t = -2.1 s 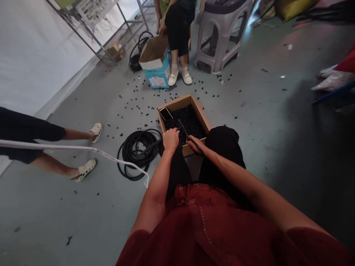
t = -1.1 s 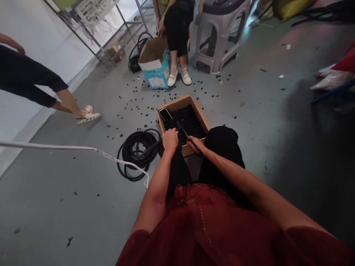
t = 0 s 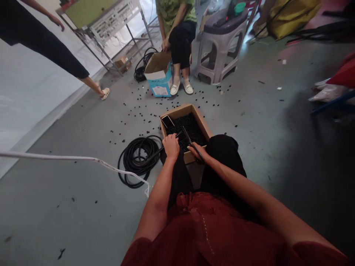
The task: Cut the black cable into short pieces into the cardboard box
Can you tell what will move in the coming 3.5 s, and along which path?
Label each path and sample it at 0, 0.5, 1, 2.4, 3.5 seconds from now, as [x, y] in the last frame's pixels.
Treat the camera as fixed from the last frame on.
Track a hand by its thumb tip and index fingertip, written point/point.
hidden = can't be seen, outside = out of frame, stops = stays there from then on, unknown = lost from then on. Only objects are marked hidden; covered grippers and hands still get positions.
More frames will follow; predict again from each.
black scissors: [191, 143] [191, 144] [193, 130] [182, 112] [178, 115]
coiled black cable: [140, 159] [139, 160] [139, 159] [138, 136] [143, 128]
left hand: [178, 138]/[176, 135] [178, 137]/[177, 134] [173, 138]/[173, 133] [166, 111]/[167, 108] [168, 109]/[170, 109]
right hand: [188, 147]/[189, 148] [186, 150]/[188, 147] [187, 135]/[190, 135] [178, 115]/[179, 114] [175, 120]/[176, 117]

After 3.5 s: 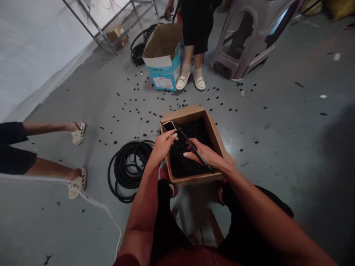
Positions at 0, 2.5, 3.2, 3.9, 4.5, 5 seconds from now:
left hand: [176, 134]/[178, 130] [175, 137]/[178, 142] [176, 135]/[178, 128] [173, 133]/[175, 129] [176, 135]/[179, 132] [179, 135]/[180, 130]
right hand: [185, 154]/[186, 145] [192, 156]/[189, 153] [191, 147]/[191, 142] [185, 152]/[186, 145] [185, 153]/[186, 146] [188, 149]/[188, 145]

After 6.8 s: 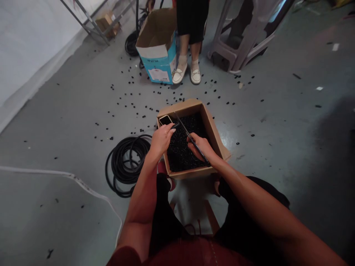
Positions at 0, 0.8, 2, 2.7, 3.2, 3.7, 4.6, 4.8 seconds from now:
black scissors: [190, 137] [189, 138] [186, 137] [186, 139] [188, 139] [194, 130] [187, 136] [188, 137]
left hand: [174, 129]/[176, 125] [168, 125]/[172, 122] [171, 128]/[175, 125] [170, 128]/[174, 128] [173, 127]/[176, 126] [173, 126]/[174, 118] [172, 125]/[176, 123] [173, 127]/[177, 125]
right hand: [191, 145]/[187, 143] [182, 144]/[184, 138] [184, 144]/[184, 142] [188, 147]/[185, 146] [190, 145]/[188, 144] [190, 136]/[190, 136] [182, 146]/[185, 139] [182, 147]/[185, 139]

